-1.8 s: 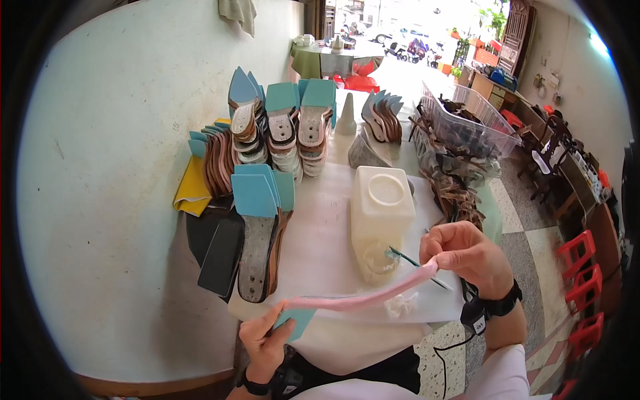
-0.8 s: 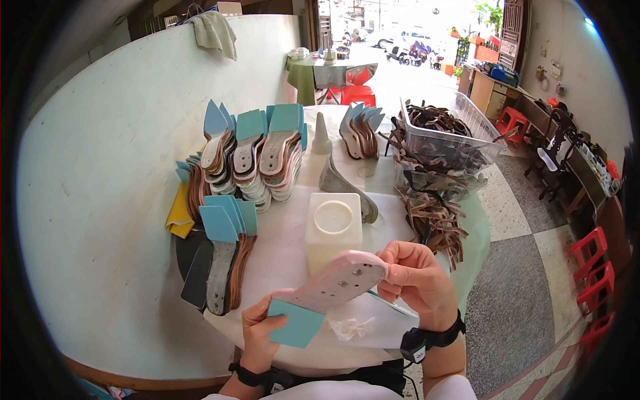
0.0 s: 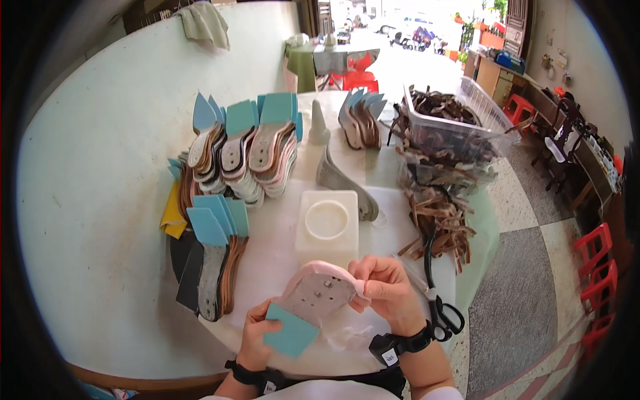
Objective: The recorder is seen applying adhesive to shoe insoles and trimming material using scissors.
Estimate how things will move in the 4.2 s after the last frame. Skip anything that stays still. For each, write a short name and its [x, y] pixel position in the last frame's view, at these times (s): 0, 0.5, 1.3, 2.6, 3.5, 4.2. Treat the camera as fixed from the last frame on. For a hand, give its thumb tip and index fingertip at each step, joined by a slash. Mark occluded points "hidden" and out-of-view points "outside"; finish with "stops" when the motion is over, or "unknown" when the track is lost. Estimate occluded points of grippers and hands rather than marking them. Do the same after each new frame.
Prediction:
grey insole with teal tip: [310, 303] [313, 285] [314, 286] [317, 276] [315, 271] [313, 272]
long pink edging strip: [330, 266] [329, 233] [330, 238] [329, 210] [324, 199] [326, 198]
left hand: [280, 325]/[289, 300] [283, 322]/[288, 289] [288, 320]/[291, 288] [288, 319]/[293, 286] [290, 318]/[291, 287] [290, 314]/[286, 284]
right hand: [366, 286]/[362, 285] [361, 273]/[356, 275] [382, 284]/[373, 290] [332, 286]/[329, 285] [320, 288]/[324, 283] [319, 289]/[320, 284]

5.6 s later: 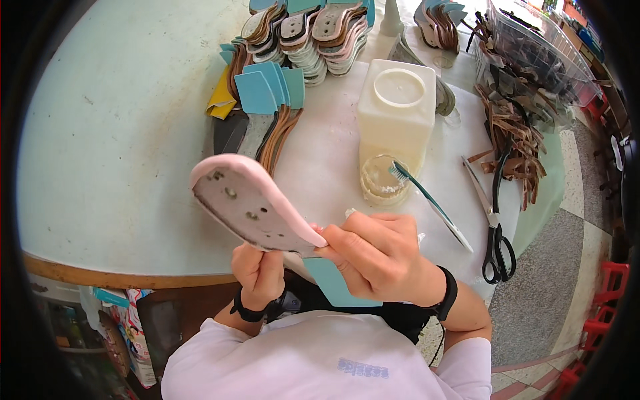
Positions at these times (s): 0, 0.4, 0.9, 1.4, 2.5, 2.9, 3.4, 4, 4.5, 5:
grey insole with teal tip: [278, 232] [318, 228] [319, 242] [330, 250] [361, 290] [369, 287] [391, 287] [396, 288] [411, 284] [410, 277]
long pink edging strip: [222, 162] [288, 121] [287, 154] [308, 165] [352, 264] [361, 270] [359, 277] [374, 282] [382, 274] [368, 269]
left hand: [272, 244]/[281, 238] [281, 233]/[292, 215] [252, 193]/[280, 173] [274, 172]/[300, 171] [335, 260]/[331, 253] [345, 270]/[339, 264] [338, 276]/[335, 269] [347, 278]/[347, 269] [349, 270]/[351, 265] [348, 265]/[345, 260]
right hand: [326, 246]/[331, 234] [338, 240]/[345, 235] [348, 242]/[355, 240] [360, 248]/[366, 245] [381, 280]/[384, 276] [390, 286]/[390, 278] [571, 207]/[542, 259] [509, 230]/[490, 287] [512, 257]/[480, 300] [520, 257]/[503, 277]

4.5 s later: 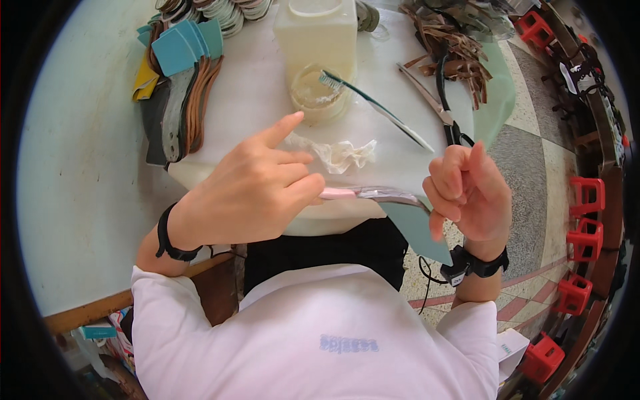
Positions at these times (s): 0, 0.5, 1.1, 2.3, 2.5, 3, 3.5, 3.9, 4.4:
grey insole with teal tip: [374, 195] [371, 190] [364, 184] [379, 190] [376, 188] [386, 182] [371, 161] [375, 177] [399, 215]
long pink edging strip: [338, 193] [321, 192] [288, 191] [313, 198] [319, 198] [335, 193] [329, 172] [320, 189] [353, 213]
brown leather strip: hidden hidden hidden [515, 89] [534, 108] [509, 24] hidden hidden hidden
pale pink scrap strip: hidden hidden hidden hidden hidden hidden hidden [471, 102] [486, 99]
left hand: [300, 199]/[300, 190] [298, 194]/[293, 188] [280, 195]/[277, 186] [298, 206]/[298, 192] [302, 204]/[302, 190] [318, 206]/[315, 195] [314, 187]/[316, 186] [314, 204]/[321, 196] [346, 222]/[357, 210]
right hand: [480, 136]/[460, 191] [488, 141]/[476, 167] [494, 93]/[494, 92] [566, 79]/[564, 76] [564, 82]/[560, 78] [536, 48]/[533, 38] [494, 106]/[491, 102] [482, 107]/[478, 104] [492, 113]/[488, 113]

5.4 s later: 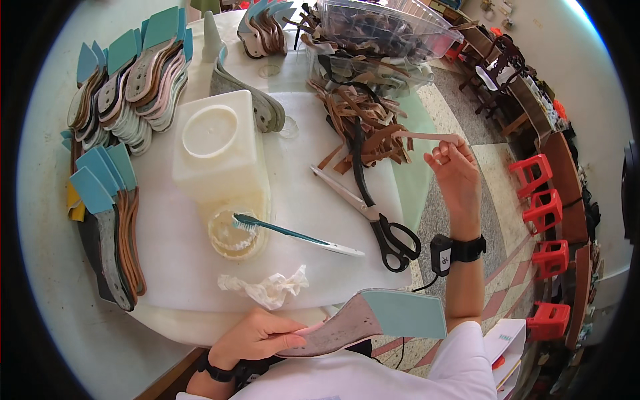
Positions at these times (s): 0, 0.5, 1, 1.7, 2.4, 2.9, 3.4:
pale pink scrap strip: [430, 136] [454, 196] [466, 250] [434, 303] [429, 306] [415, 146] hidden
left hand: [302, 341]/[311, 328] [303, 342]/[311, 334] [307, 341]/[309, 332] [305, 350]/[296, 346] [305, 349]/[288, 348] [304, 346]/[292, 343] [301, 348]/[294, 343]
right hand: [456, 151]/[449, 140] [463, 146]/[458, 135] [473, 194]/[460, 176] [408, 276]/[401, 268] [391, 268]/[386, 261] [402, 120]/[399, 115] [369, 101]/[362, 100]

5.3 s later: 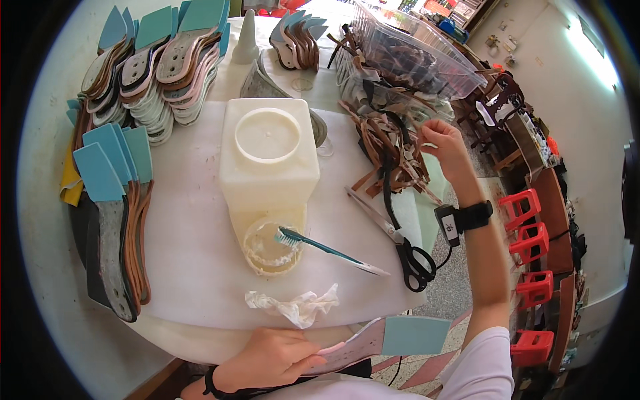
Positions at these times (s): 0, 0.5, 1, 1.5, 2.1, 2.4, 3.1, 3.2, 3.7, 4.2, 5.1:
right hand: [425, 126]/[422, 129] [380, 140]/[380, 135] [383, 133]/[385, 134] [400, 156]/[395, 150] [439, 115]/[436, 106] [430, 124]/[424, 118] [417, 141]/[412, 140] [421, 134]/[413, 133] [419, 145]/[417, 140] [416, 140]/[414, 142] [495, 154]/[495, 149]

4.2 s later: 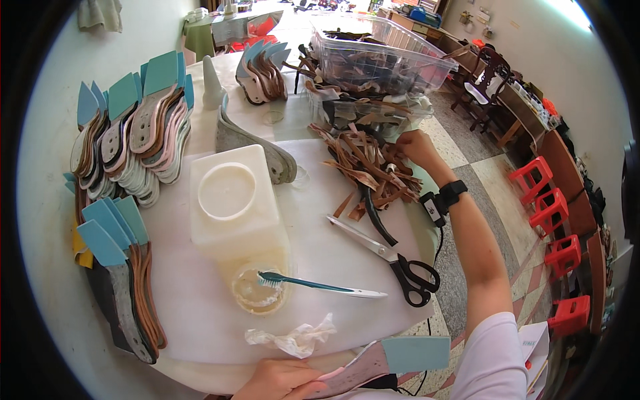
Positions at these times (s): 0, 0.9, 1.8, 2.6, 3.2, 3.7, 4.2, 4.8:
grey insole with teal tip: [372, 363] [369, 357] [354, 399] outside stops
long pink edging strip: [331, 374] [334, 365] outside outside outside outside stops
short pink scrap strip: hidden [441, 159] [363, 398] [343, 397] [341, 397] outside stops
left hand: [322, 386]/[320, 379] [324, 378]/[318, 373] outside stops
right hand: [400, 143]/[399, 144] [477, 144]/[475, 138] [378, 392]/[370, 395] [360, 393]/[358, 394] [356, 391]/[349, 396] [358, 397]/outside [366, 399]/outside outside

